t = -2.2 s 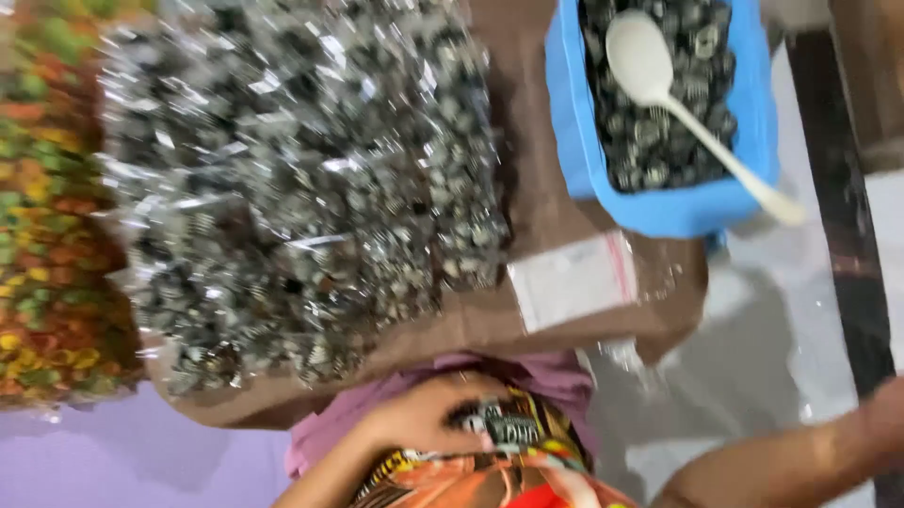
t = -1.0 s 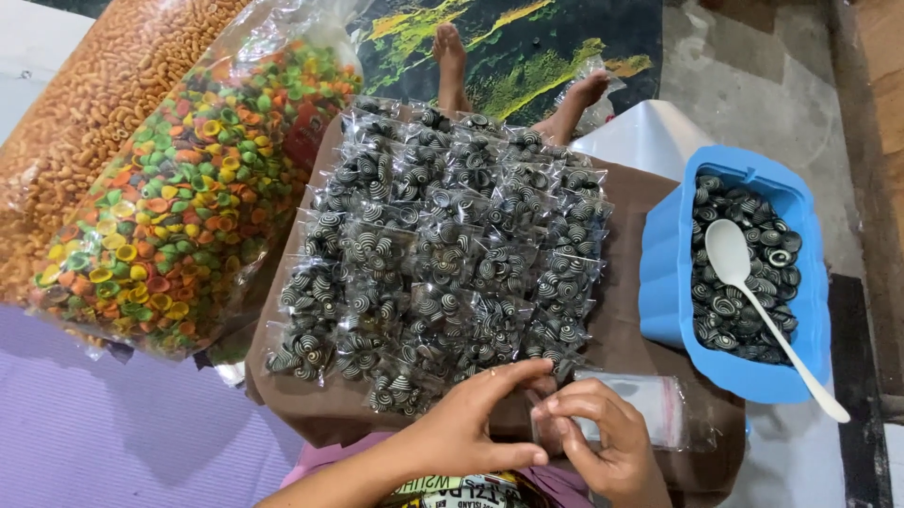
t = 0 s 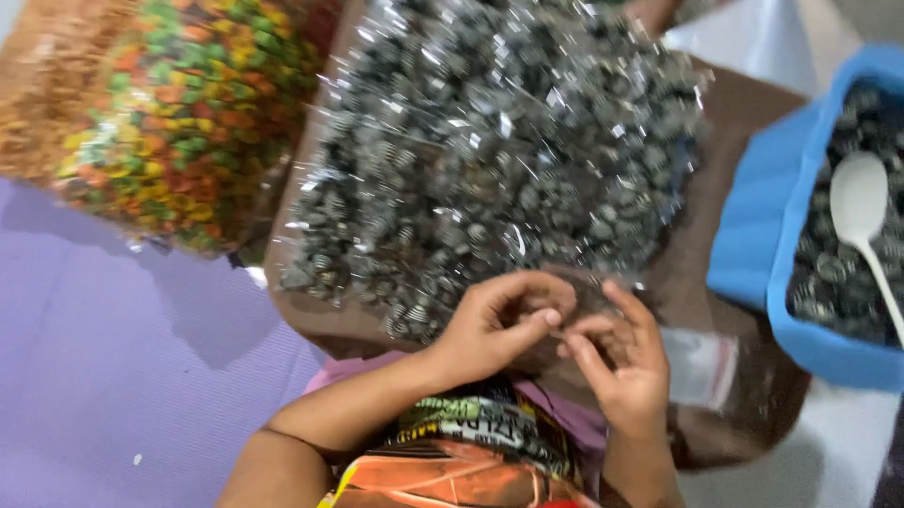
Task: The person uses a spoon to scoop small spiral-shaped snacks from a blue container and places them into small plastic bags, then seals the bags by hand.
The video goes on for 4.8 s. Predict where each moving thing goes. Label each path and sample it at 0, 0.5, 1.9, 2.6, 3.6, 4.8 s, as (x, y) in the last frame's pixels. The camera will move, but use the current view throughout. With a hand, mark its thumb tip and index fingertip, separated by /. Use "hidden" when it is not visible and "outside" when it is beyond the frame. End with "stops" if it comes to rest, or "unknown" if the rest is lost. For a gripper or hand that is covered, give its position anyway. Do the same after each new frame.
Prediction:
small clear plastic bag: (579, 299) (577, 306) (614, 334) (615, 350) (586, 360) (592, 315)
left hand: (559, 318)/(568, 294) (560, 324)/(555, 271) (551, 331)/(576, 296) (571, 362)/(573, 320) (576, 389)/(611, 309) (611, 386)/(623, 361)
right hand: (573, 340)/(606, 288) (576, 356)/(615, 296) (649, 351)/(662, 357) (613, 369)/(610, 363) (599, 378)/(595, 374) (637, 339)/(635, 334)

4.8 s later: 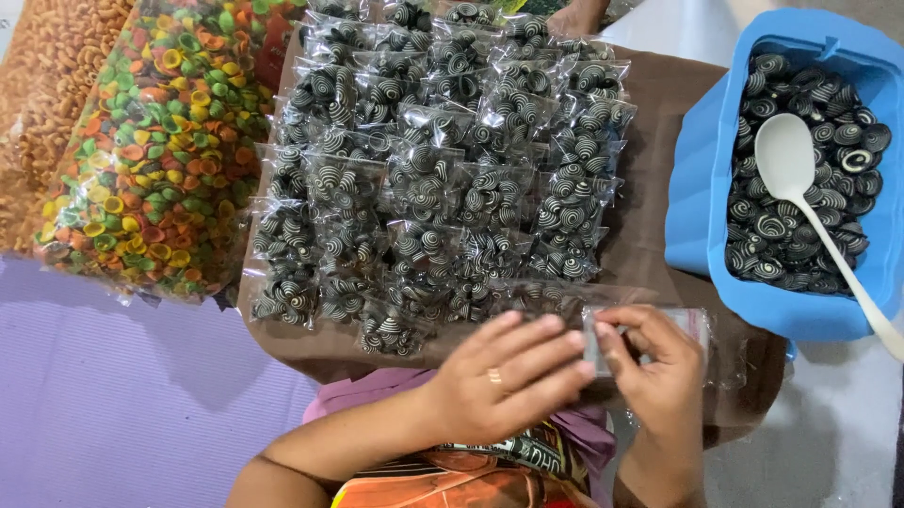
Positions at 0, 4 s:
small clear plastic bag: (551, 310) (543, 292)
left hand: (574, 377)/(577, 350) (534, 304)/(529, 247)
right hand: (601, 328)/(598, 323) outside

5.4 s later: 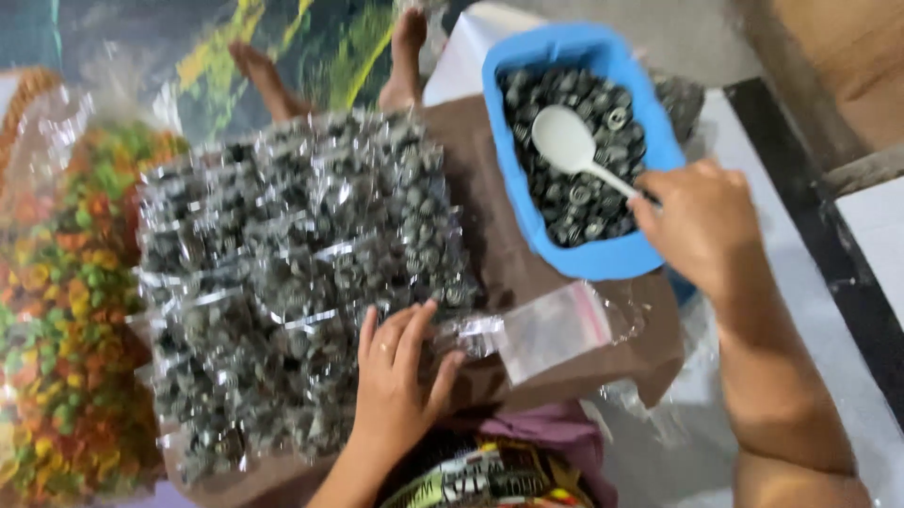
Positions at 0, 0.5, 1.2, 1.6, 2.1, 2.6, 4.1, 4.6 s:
white plastic spoon: (599, 172) (619, 101) (618, 148) (643, 160) (643, 180) (649, 239) (592, 273) (564, 291)
small clear plastic bag: (459, 336) (460, 332) (456, 337) (459, 339) (460, 334) (459, 323) (453, 354) (470, 381)
left hand: (455, 353)/(429, 308) (455, 349)/(427, 303) (448, 354)/(419, 310) (449, 353)/(421, 308) (460, 345)/(433, 297) (456, 342)/(428, 292) (448, 374)/(432, 311) (453, 413)/(444, 317)
right hand: (634, 201)/(643, 186) (667, 135)/(662, 122) (674, 165)/(658, 153) (698, 176)/(684, 166) (700, 194)/(686, 194) (720, 251)/(702, 237) (661, 278)/(634, 260) (633, 286)/(602, 277)

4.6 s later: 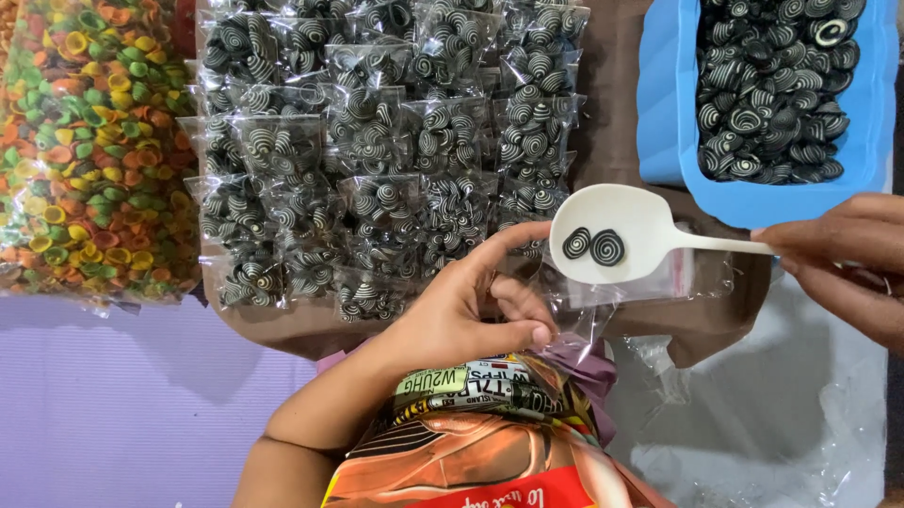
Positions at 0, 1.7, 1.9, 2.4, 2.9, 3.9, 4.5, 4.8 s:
white plastic spoon: (686, 241) (679, 264) (678, 263) (796, 192) outside (823, 149) (781, 206) (745, 216)
small clear plastic bag: (572, 313) (558, 314) (554, 304) (546, 260) (575, 230) (600, 253) stops
left hand: (545, 342)/(556, 232) (564, 347)/(569, 244) (563, 333)/(565, 228) (563, 279)/(558, 194) (579, 257)/(580, 199) (604, 281)/(609, 205) (608, 280)/(606, 189) (605, 278)/(604, 186)
right hand: (789, 261)/(751, 239) (795, 287)/(756, 250) (801, 307)/(767, 258) unknown

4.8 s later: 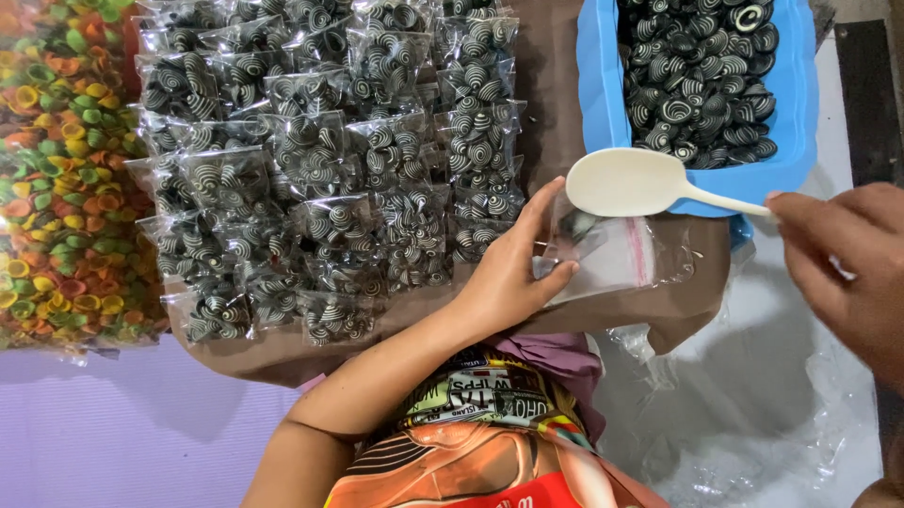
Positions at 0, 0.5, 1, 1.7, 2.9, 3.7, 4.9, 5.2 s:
white plastic spoon: (698, 195) (670, 218) (680, 194) (689, 205) (815, 75) (728, 137) (753, 159) (758, 164)
small clear plastic bag: (568, 240) (566, 257) (552, 270) (516, 236) (499, 228) (502, 225) (518, 235) (495, 213)
left hand: (572, 268)/(561, 180) (570, 288)/(553, 191) (541, 306)/(556, 269) (508, 283)/(519, 239) (504, 277)/(512, 242) (509, 277)/(512, 230) (504, 282)/(509, 233) (487, 269)/(492, 230)
right hand: (786, 227)/(772, 197) (665, 281)/(666, 216) (604, 249)/(592, 241) (628, 251)/(623, 223) (843, 131)/(835, 106) (783, 158)/(772, 152) unknown

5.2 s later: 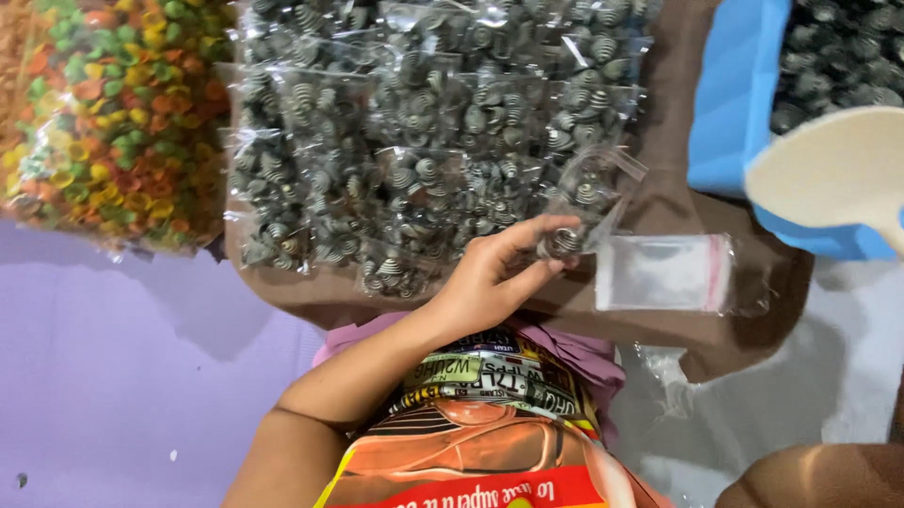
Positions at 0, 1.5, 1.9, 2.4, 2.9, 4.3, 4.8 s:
white plastic spoon: (879, 220) (683, 239) (665, 239) (668, 238) (652, 243) (679, 241) (676, 244)
small clear plastic bag: (586, 209) (590, 254) (585, 249) (584, 246) (577, 244) stops
left hand: (561, 265)/(577, 226) (560, 270)/(565, 230) (569, 287)/(566, 222) (559, 269)/(567, 212) (559, 267)/(565, 218) (551, 266)/(561, 226) (543, 263)/(547, 226)
right hand: (858, 270)/(861, 247) (601, 270)/(610, 255) (591, 269)/(600, 259) (583, 273)/(593, 264) (574, 272)/(580, 259) (580, 273)/(599, 257) (578, 274)/(598, 253)

